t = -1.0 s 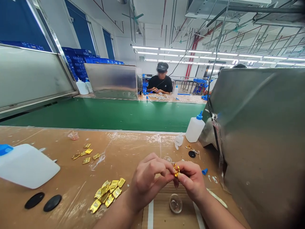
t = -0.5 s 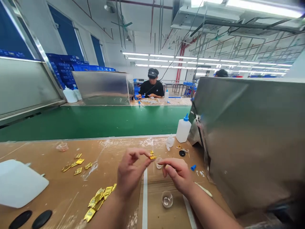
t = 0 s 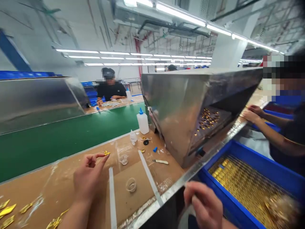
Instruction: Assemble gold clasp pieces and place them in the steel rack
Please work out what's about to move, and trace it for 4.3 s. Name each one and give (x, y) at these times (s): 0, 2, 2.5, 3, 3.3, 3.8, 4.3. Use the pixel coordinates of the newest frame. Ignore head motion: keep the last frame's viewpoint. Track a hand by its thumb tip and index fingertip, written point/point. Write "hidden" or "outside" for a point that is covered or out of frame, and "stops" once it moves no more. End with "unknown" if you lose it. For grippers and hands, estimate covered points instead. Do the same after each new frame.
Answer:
gold clasp with ring: (107, 153) (101, 149) stops
left hand: (108, 154)/(98, 162) (77, 205)/(71, 211) unknown

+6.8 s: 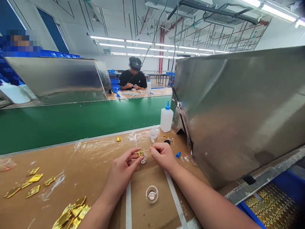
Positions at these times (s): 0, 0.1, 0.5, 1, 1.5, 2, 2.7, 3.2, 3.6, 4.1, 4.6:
square gold clasp plate: (141, 153) (140, 154) (134, 149) (134, 150) (137, 153) stops
left hand: (142, 157)/(141, 150) (142, 157)/(141, 150) (137, 153)/(134, 147) (136, 152)/(133, 146) (140, 155)/(138, 149) stops
right hand: (151, 150)/(158, 157) (151, 150)/(159, 157) (150, 152)/(157, 157) (148, 157)/(154, 161) (150, 148)/(158, 155) (149, 150)/(157, 156) stops

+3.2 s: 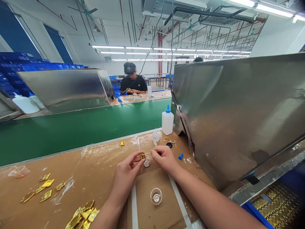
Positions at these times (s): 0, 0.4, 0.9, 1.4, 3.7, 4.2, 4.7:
square gold clasp plate: (142, 156) (142, 156) (143, 157) (142, 156) hidden hidden (134, 151)
right hand: (152, 152)/(159, 159) (152, 153)/(160, 158) (152, 153)/(159, 159) (151, 153)/(160, 159) (220, 115)/(221, 122) (266, 137)/(260, 143) (168, 177)/(170, 176)

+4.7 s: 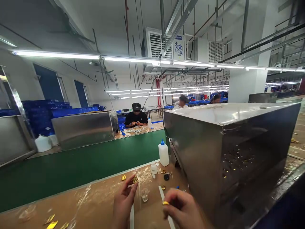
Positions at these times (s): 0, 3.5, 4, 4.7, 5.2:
square gold clasp plate: (135, 180) hidden hidden (142, 184) (142, 186)
gold ring piece: (165, 203) hidden hidden (150, 178) (152, 179)

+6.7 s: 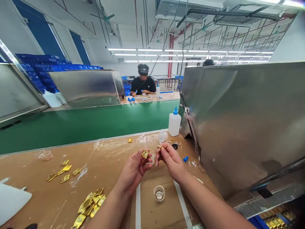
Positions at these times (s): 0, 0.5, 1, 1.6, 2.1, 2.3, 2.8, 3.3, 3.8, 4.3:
square gold clasp plate: (145, 154) (149, 159) (150, 161) (151, 160) (151, 160) (151, 160) (152, 161) (152, 160) (155, 156) (153, 156)
gold ring piece: (159, 147) (151, 158) (152, 159) (152, 157) (152, 158) (152, 158) (153, 158) (153, 158) (156, 154) (154, 154)
left hand: (144, 151)/(149, 151) (148, 153)/(152, 160) (151, 155)/(152, 161) (152, 154)/(153, 160) (150, 155)/(152, 160) (151, 156)/(152, 162) (151, 156)/(152, 162) (151, 156)/(153, 161) (154, 157)/(155, 153) (151, 153)/(155, 156)
right hand: (162, 150)/(159, 154) (154, 164)/(152, 168) (154, 165)/(151, 166) (154, 164)/(152, 166) (154, 164)/(152, 166) (155, 164)/(153, 167) (155, 164)/(152, 166) (155, 165)/(151, 165) (156, 164)/(155, 163) (156, 160)/(155, 152)

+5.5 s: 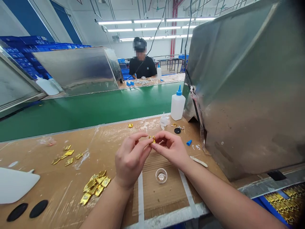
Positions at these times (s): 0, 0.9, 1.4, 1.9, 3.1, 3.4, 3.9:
square gold clasp plate: (152, 141) (151, 146) (156, 154) (158, 151) (156, 150) (150, 153) (148, 168)
gold ring piece: (153, 139) (150, 141) (154, 149) (157, 147) (155, 146) (148, 148) (147, 162)
left hand: (149, 145)/(153, 140) (152, 146)/(151, 146) (155, 154)/(155, 155) (154, 155)/(145, 151) (152, 152)/(138, 160) (150, 152)/(130, 155) (146, 167)/(125, 164)
right hand: (151, 147)/(153, 142) (153, 154)/(155, 142) (153, 161)/(152, 155) (153, 158)/(156, 150) (151, 161)/(156, 151) (152, 163)/(152, 150) (154, 161)/(152, 154)

